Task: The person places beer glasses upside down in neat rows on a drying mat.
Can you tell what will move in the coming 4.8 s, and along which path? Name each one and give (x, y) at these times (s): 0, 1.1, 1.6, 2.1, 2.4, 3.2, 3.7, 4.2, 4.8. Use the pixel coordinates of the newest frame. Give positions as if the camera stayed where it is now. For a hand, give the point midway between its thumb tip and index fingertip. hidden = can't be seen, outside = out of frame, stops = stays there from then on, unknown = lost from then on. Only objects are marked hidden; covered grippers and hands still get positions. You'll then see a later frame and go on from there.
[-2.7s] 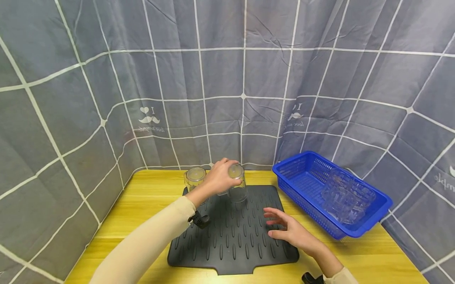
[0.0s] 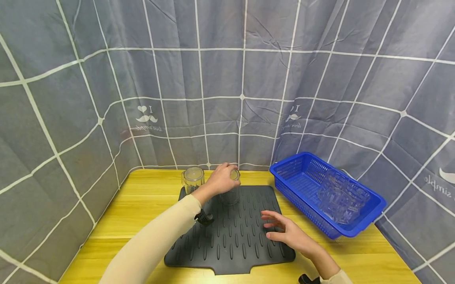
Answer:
left hand: (238, 175) (242, 182) (243, 195) (240, 206) (239, 214) (237, 223) (237, 227) (237, 230) (236, 233)
right hand: (261, 223) (261, 220) (261, 218) (260, 217) (261, 217) (268, 209) (278, 197) (297, 184) (315, 179)

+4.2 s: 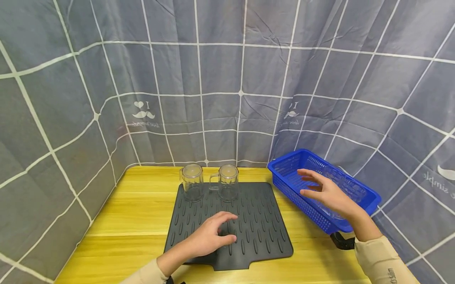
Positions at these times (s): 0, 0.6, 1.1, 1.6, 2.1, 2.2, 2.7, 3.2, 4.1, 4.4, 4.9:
clear glass beer mug: (329, 193) (329, 193) (329, 193) (329, 193) (329, 193) (329, 193) (329, 193) (329, 194) (328, 193) (326, 192) (322, 187)
right hand: (296, 181) (313, 176) (321, 179) (322, 184) (324, 188) (324, 189) (323, 193) (322, 195) (322, 190) (324, 186) (326, 177)

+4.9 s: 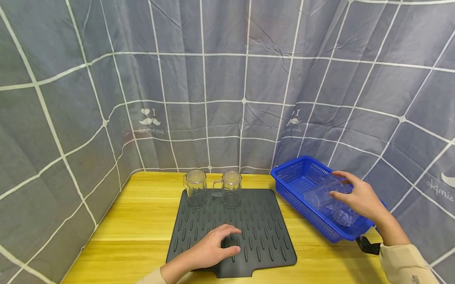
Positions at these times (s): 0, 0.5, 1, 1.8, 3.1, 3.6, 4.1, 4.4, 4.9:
clear glass beer mug: (324, 192) (321, 186) (315, 186) (301, 194) (277, 210) (268, 216) (264, 217) stops
left hand: (240, 240) (240, 241) (242, 240) (242, 239) (245, 224) (246, 219) (245, 217) stops
right hand: (329, 183) (331, 176) (326, 176) (316, 184) (296, 198) (288, 205) (283, 207) stops

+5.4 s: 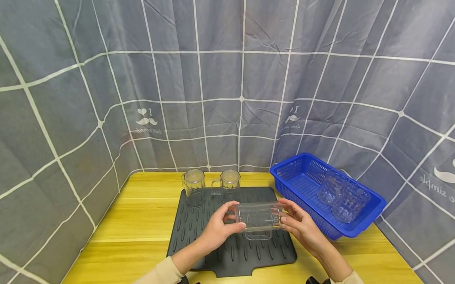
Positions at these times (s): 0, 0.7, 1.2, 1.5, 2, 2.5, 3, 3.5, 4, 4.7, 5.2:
clear glass beer mug: (259, 216) (259, 210) (261, 200) (264, 195) (265, 189) stops
left hand: (240, 213) (244, 203) (251, 190) (257, 183) (264, 178) stops
right hand: (278, 209) (278, 209) (286, 210) (286, 211) (286, 215) (287, 218) (287, 219) (288, 220) (289, 222) stops

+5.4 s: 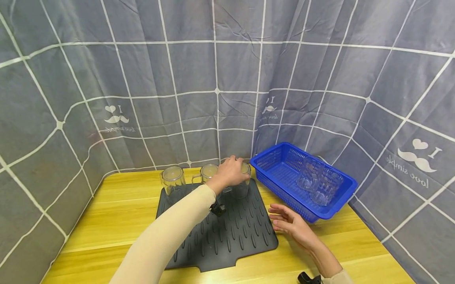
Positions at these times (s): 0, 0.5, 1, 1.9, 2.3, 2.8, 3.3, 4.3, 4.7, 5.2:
left hand: (244, 168) (245, 166) (245, 169) (238, 192) (227, 203) (224, 215) (221, 222) (214, 223) stops
right hand: (270, 213) (267, 213) (265, 212) (265, 211) (267, 210) (267, 209) (268, 207) (276, 181) (286, 166) (297, 158)

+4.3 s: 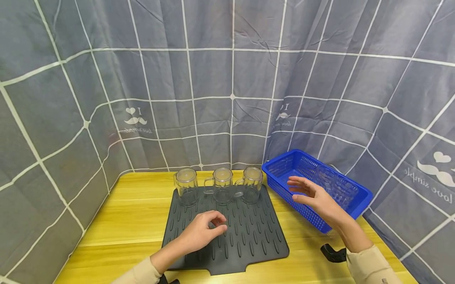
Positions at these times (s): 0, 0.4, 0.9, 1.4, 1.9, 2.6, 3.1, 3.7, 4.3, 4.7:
clear glass beer mug: (323, 182) (323, 182) (323, 182) (323, 182) (323, 182) (321, 184) (321, 184) (317, 178) (313, 171) (311, 167)
right hand: (289, 187) (299, 173) (310, 165) (314, 163) (318, 165) (320, 169) (320, 170) (317, 165) (316, 159) (316, 154)

